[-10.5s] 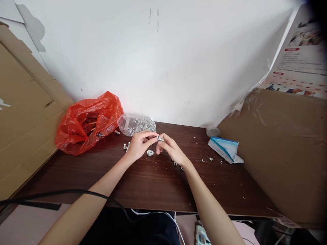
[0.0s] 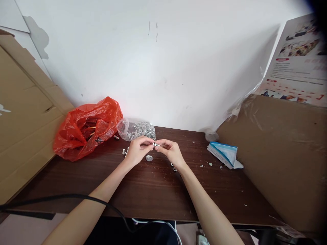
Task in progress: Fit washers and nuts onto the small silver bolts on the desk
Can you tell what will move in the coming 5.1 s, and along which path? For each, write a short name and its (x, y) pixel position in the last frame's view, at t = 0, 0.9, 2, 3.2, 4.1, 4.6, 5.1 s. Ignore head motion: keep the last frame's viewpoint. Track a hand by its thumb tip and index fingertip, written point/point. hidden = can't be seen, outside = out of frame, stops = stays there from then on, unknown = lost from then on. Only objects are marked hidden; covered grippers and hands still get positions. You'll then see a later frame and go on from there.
small silver bolt with washer and nut: (155, 145) (156, 144) (154, 145) (154, 145) (156, 145) (155, 148) (159, 151)
left hand: (155, 146)/(155, 143) (154, 144)/(155, 142) (153, 145)/(157, 143) (153, 146)/(157, 144) (154, 145)/(156, 144) (147, 138)/(150, 137) (143, 137)/(148, 136)
right hand: (155, 147)/(155, 143) (157, 143)/(155, 147) (155, 145)/(155, 147) (155, 147)/(154, 144) (156, 146)/(155, 146) (158, 148)/(155, 147) (162, 150)/(158, 151)

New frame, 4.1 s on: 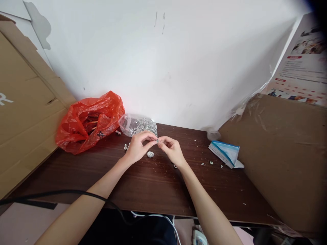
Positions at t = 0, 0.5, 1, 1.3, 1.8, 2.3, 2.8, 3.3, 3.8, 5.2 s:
small silver bolt with washer and nut: (158, 141) (156, 144) (160, 148) (160, 148) (150, 149) (145, 148) hidden hidden hidden hidden
left hand: (156, 141)/(157, 140) (148, 134)/(152, 133) (144, 133)/(149, 132) (140, 134)/(145, 130) (141, 131)/(145, 130) (142, 131)/(145, 130) (147, 140)/(152, 141) (142, 148)/(151, 149) (143, 147)/(150, 150) (152, 156)/(151, 155)
right hand: (157, 142)/(157, 142) (159, 144)/(156, 143) (163, 146)/(159, 147) (162, 147)/(158, 145) (156, 151)/(150, 142) (154, 152)/(148, 143) (167, 147)/(164, 146) (170, 162)/(171, 158) (170, 157)/(170, 154) (171, 156)/(169, 153)

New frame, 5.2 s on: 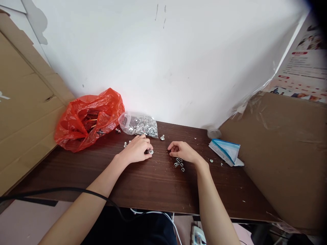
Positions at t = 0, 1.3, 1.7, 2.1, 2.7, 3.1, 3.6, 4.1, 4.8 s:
flat silver washer: (151, 152) (150, 150) (154, 144) (156, 144) (156, 145) (163, 139) (161, 141) (156, 141) (156, 141)
flat silver washer: hidden hidden hidden (150, 154) (150, 154) (151, 153) (152, 148) (153, 141) (155, 140)
left hand: (152, 154)/(151, 153) (150, 152)/(152, 153) (156, 144)/(159, 143) (158, 147)/(159, 141) (159, 148)/(159, 143) (151, 154)/(152, 151) (152, 152)/(150, 152) (153, 138)/(154, 138) (156, 138)/(157, 138)
right hand: (171, 154)/(169, 152) (167, 144)/(166, 144) (156, 144)/(154, 149) (156, 145)/(156, 149) (156, 145)/(155, 148) (161, 139)/(162, 142) (160, 141)/(160, 144) (155, 145)/(154, 144) (155, 143)/(154, 141)

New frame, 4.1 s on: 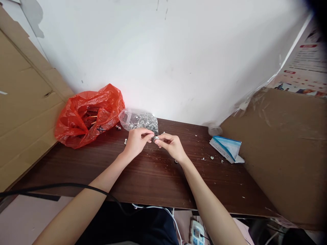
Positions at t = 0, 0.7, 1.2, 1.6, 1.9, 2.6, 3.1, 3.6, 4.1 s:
flat silver washer: (153, 138) (156, 137) (157, 137) (158, 137) (159, 137) (160, 137) hidden hidden hidden
left hand: (154, 135)/(155, 135) (156, 135)/(158, 135) (159, 135)/(158, 134) (159, 133)/(159, 131) (162, 138)/(160, 134) (161, 134)/(161, 132) (164, 137)/(164, 138) (164, 151)/(162, 152) (165, 150)/(164, 150)
right hand: (155, 141)/(154, 140) (155, 139)/(154, 137) (156, 139)/(156, 136) (159, 138)/(158, 138) (159, 139)/(158, 138) (160, 139)/(160, 137) (158, 140)/(159, 139) (157, 153)/(152, 146) (158, 152)/(153, 146)

